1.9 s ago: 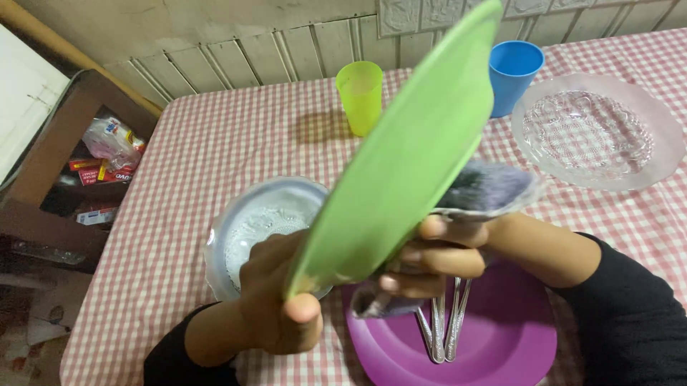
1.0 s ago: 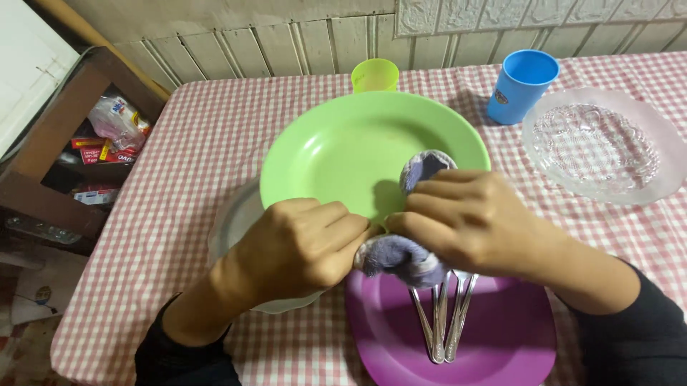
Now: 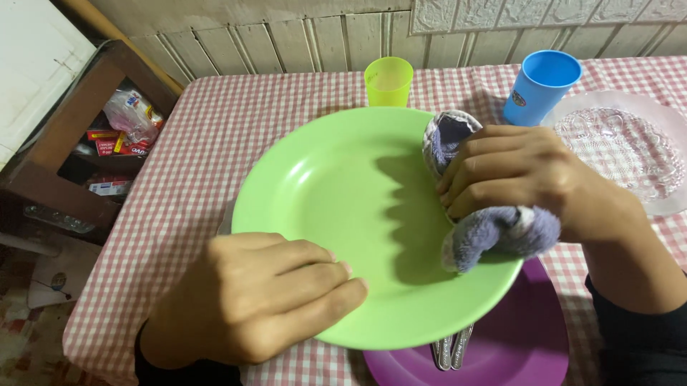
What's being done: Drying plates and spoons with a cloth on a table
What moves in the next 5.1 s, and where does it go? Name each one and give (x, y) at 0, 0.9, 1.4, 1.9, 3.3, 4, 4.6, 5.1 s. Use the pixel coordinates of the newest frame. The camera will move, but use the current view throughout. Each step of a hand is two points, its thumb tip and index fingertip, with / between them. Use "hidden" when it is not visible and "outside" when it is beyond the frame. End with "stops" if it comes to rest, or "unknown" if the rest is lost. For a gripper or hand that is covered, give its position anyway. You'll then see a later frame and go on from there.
green plastic plate: (376, 225) (415, 268) (396, 202) (455, 284) (443, 264) (403, 195) (364, 146) (414, 194)
purple and white cloth: (488, 214) (528, 181) (458, 254) (576, 193) (537, 169) (460, 230) (438, 225) (444, 166)
left hand: (354, 289)/(353, 289) (360, 342)/(374, 327) (393, 259)/(368, 275) (356, 368)/(378, 342) (338, 328)/(359, 311) (394, 244)/(380, 243) (292, 163)/(321, 124) (334, 173)/(355, 150)
right hand: (467, 226)/(455, 218) (499, 196)/(490, 210) (444, 249)/(445, 237) (602, 239)/(523, 229) (546, 196)/(503, 207) (453, 239)/(453, 219) (426, 227)/(417, 204) (414, 213)/(405, 113)

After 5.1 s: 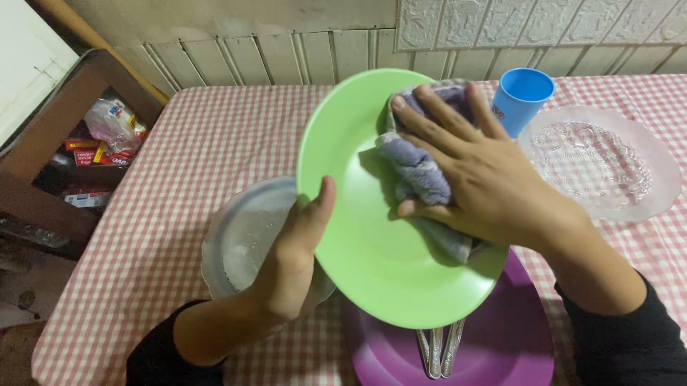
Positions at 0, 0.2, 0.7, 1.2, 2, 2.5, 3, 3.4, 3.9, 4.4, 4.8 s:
green plastic plate: (399, 200) (417, 217) (340, 154) (414, 222) (410, 216) (340, 152) (403, 186) (279, 123) (455, 220) (408, 195) (424, 229)
purple and white cloth: (427, 174) (385, 235) (467, 179) (370, 257) (390, 229) (473, 224) (382, 223) (402, 212) (613, 160) (406, 274) (555, 178)
left hand: (322, 180)/(342, 159) (349, 182)/(375, 161) (228, 153)/(286, 101) (331, 175)/(383, 162) (339, 179)/(389, 157) (243, 195)/(266, 145) (320, 218)/(345, 179) (197, 201)/(191, 110) (336, 277)/(347, 223) (362, 222)/(388, 184) (343, 253)/(353, 230)
right hand: (399, 220)/(390, 124) (389, 303)/(347, 184) (451, 231)/(413, 152) (388, 320)/(335, 234) (404, 291)/(354, 220) (468, 265)/(415, 199) (393, 293)/(351, 215) (416, 269)/(365, 206) (533, 176)/(598, 101) (392, 284)/(391, 264) (532, 187)/(504, 149)

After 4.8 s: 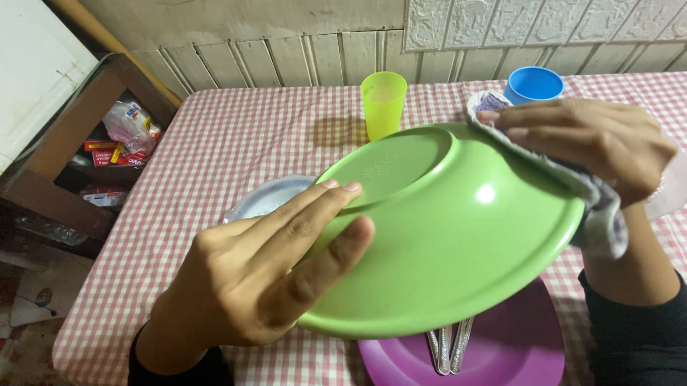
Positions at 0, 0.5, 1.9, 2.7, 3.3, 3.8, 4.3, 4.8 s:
green plastic plate: (435, 227) (429, 186) (441, 207) (429, 221) (409, 250) (445, 140) (346, 168) (382, 196)
purple and white cloth: (569, 177) (427, 256) (421, 288) (506, 205) (507, 246) (586, 151) (453, 246) (500, 179)
left hand: (354, 252)/(365, 227) (371, 221)/(413, 221) (385, 243)/(421, 238) (363, 249)/(394, 216) (342, 274)/(363, 227) (314, 206)/(228, 108) (254, 175)/(281, 131) (315, 287)/(308, 273)
right hand: (546, 186)/(516, 147) (417, 264)/(412, 243) (407, 278)/(404, 263) (490, 191)/(490, 182) (459, 235)/(466, 213) (538, 150)/(537, 121) (417, 232)/(417, 210) (463, 184)/(459, 87)

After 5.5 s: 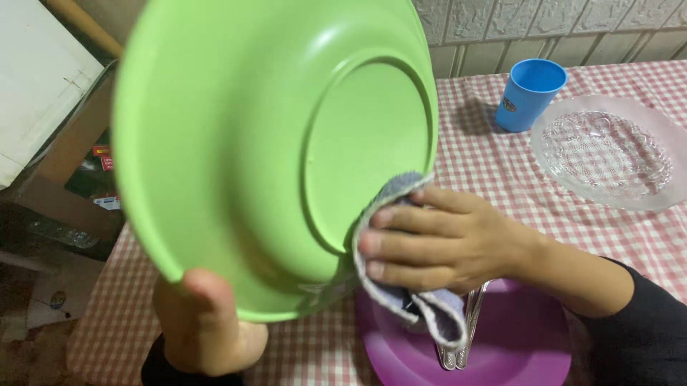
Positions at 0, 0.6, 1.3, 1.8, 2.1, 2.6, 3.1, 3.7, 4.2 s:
green plastic plate: (284, 145) (389, 168) (428, 214) (383, 216) (375, 244) (353, 158) (354, 112) (310, 158) (379, 210)
purple and white cloth: (403, 268) (421, 274) (541, 155) (444, 309) (512, 259) (507, 151) (451, 214) (471, 198) (392, 303)
left hand: (206, 281)/(214, 224) (350, 303)/(317, 304) (380, 317)/(422, 275) (363, 288)/(387, 263) (336, 319)/(380, 291) (273, 250)/(256, 215) (240, 112)/(260, 68) (215, 219)/(244, 165) (300, 231)/(352, 216)
right hand: (401, 278)/(370, 269) (411, 286)/(398, 265) (455, 272)/(468, 160) (427, 287)/(417, 265) (458, 260)/(448, 248) (458, 149)/(423, 113) (440, 195)/(425, 184) (438, 242)/(405, 167) (401, 342)/(329, 268)

